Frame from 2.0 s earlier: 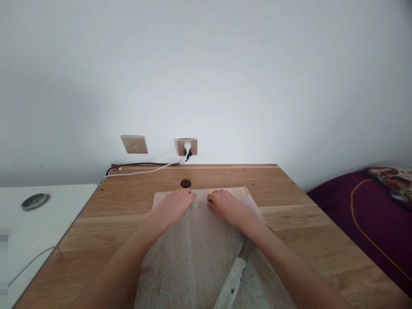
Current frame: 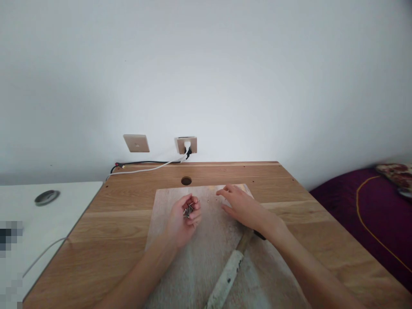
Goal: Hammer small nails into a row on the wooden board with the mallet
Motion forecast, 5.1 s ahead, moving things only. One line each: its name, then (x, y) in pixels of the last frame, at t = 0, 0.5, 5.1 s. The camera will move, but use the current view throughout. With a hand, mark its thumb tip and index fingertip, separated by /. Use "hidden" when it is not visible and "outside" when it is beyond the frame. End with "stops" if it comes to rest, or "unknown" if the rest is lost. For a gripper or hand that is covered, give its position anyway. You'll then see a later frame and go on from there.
bunch of small silver nails: (189, 210) (187, 216) (218, 239)
left hand: (191, 196)/(194, 202) (183, 199)/(193, 199) unknown
right hand: (223, 201)/(216, 197) (220, 206)/(213, 206) (262, 264)/(254, 258)

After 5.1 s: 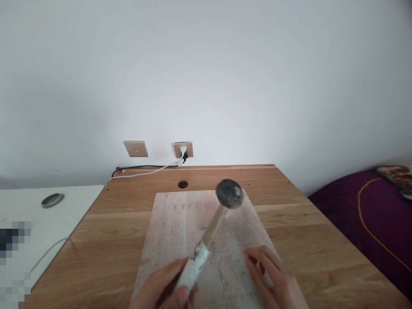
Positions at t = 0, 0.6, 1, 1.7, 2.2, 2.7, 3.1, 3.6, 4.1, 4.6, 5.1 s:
rubber mallet with white-wrapped wooden handle: hidden (129, 236) (121, 230) (139, 236) (146, 232) (152, 226) (147, 226) (142, 226) (146, 227) (166, 222) (157, 219)
right hand: (251, 263)/(243, 258) (216, 277)/(216, 285) (188, 211)/(183, 215) (178, 209)/(172, 207) (175, 208)/(171, 206) (204, 216)/(197, 213) (213, 227)/(203, 230) (190, 207)/(181, 204) (188, 207)/(181, 207) (203, 214)/(198, 212) (197, 207)/(192, 208)

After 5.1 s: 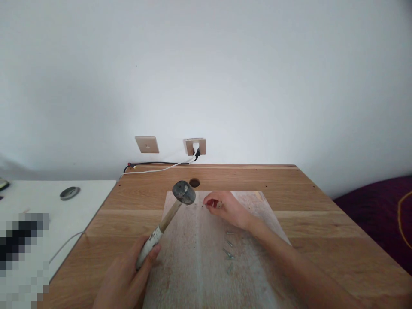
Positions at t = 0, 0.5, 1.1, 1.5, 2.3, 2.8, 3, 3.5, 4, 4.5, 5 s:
rubber mallet with white-wrapped wooden handle: (168, 219) (175, 224) (183, 219) (174, 218) (193, 218) (186, 218) (184, 220) (189, 220) (198, 215) (189, 216) (185, 219)
left hand: (155, 246)/(158, 247) (161, 251)/(165, 251) (166, 242)/(166, 242) (162, 243)/(165, 243) (178, 239)/(177, 240) (172, 241)/(173, 243) (170, 244)/(171, 245) (176, 243)/(177, 245) (187, 235)/(185, 239) (178, 240)/(178, 243) (173, 242)/(174, 246)
right hand: (210, 208)/(204, 209) (205, 208)/(200, 207) (235, 235)/(227, 238) (215, 204)/(211, 206) (234, 218)/(228, 216) (231, 243)/(229, 250) (227, 205)/(222, 207) (221, 207)/(217, 204) (239, 249)/(232, 247) (243, 216)/(237, 216) (229, 207)/(228, 212)

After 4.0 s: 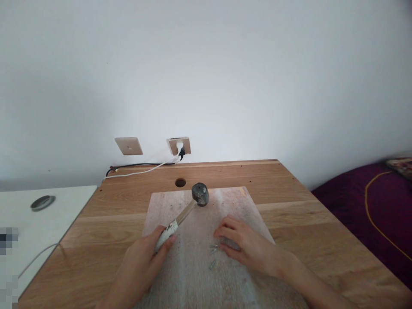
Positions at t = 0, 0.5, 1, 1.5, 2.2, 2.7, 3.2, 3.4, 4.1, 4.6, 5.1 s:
rubber mallet with white-wrapped wooden handle: (183, 215) (174, 217) (169, 220) (176, 220) (196, 214) (197, 210) (197, 209) (197, 209) (200, 209) (204, 207) (207, 210)
left hand: (171, 237)/(170, 241) (161, 243)/(162, 246) (156, 245)/(159, 250) (161, 245)/(164, 247) (183, 234)/(181, 240) (184, 231)/(183, 233) (185, 230)/(184, 234) (185, 229)/(184, 233) (187, 232)/(185, 235) (190, 228)/(187, 232) (193, 230)/(190, 233)
right hand: (222, 246)/(216, 245) (227, 213)/(221, 213) (214, 205)/(213, 210) (213, 204)/(212, 209) (225, 240)/(218, 240) (234, 214)/(225, 209) (228, 203)/(222, 203) (225, 202)/(221, 201) (224, 202)/(224, 204) (224, 203)/(221, 192) (235, 229)/(227, 225)

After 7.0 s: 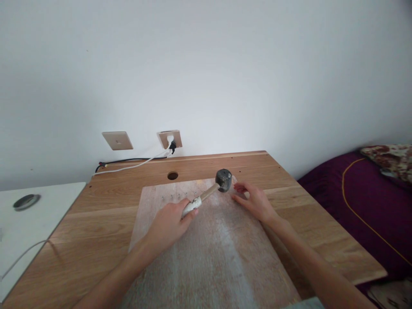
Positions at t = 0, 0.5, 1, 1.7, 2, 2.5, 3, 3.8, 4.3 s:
rubber mallet with white-wrapped wooden handle: (206, 195) (212, 231) (213, 236) (208, 241) stops
pale wooden board: (196, 235) (196, 235) (196, 235) (236, 226) (264, 225) (259, 224) (200, 235) (194, 234) (194, 234)
left hand: (195, 209)/(192, 212) (183, 256)/(192, 239) (186, 262)/(190, 242) (199, 257)/(196, 226) (241, 247)/(235, 218) (228, 250)/(226, 224) (137, 270)/(147, 250) (164, 196)/(163, 197) (172, 195)/(167, 199)
right hand: (234, 195)/(234, 189) (253, 199)/(251, 197) (258, 228)/(254, 223) unknown

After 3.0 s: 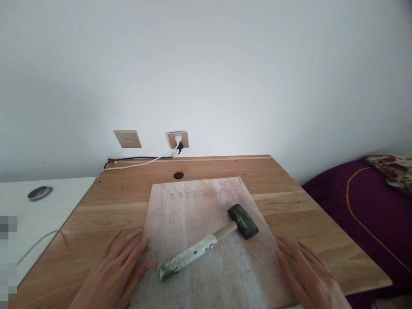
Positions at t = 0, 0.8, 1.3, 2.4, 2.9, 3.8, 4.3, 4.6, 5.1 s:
bunch of small silver nails: (195, 193) (195, 193) hidden hidden (166, 178) (174, 202) (174, 207) (177, 209) (177, 211)
left hand: (144, 263)/(154, 245) (170, 194)/(169, 195) (178, 193)/(173, 197) (184, 199)/(183, 200) (171, 176)/(172, 182) (171, 188)/(182, 190) (174, 191)/(184, 196) (177, 192)/(185, 196) (178, 196)/(187, 201)
right hand: (287, 262)/(276, 247) (220, 192)/(217, 195) (215, 179)/(216, 190) (198, 193)/(202, 197) (200, 181)/(202, 192) (178, 193)/(179, 196) (178, 184)/(171, 185) (174, 184)/(171, 184) (174, 195)/(175, 199)

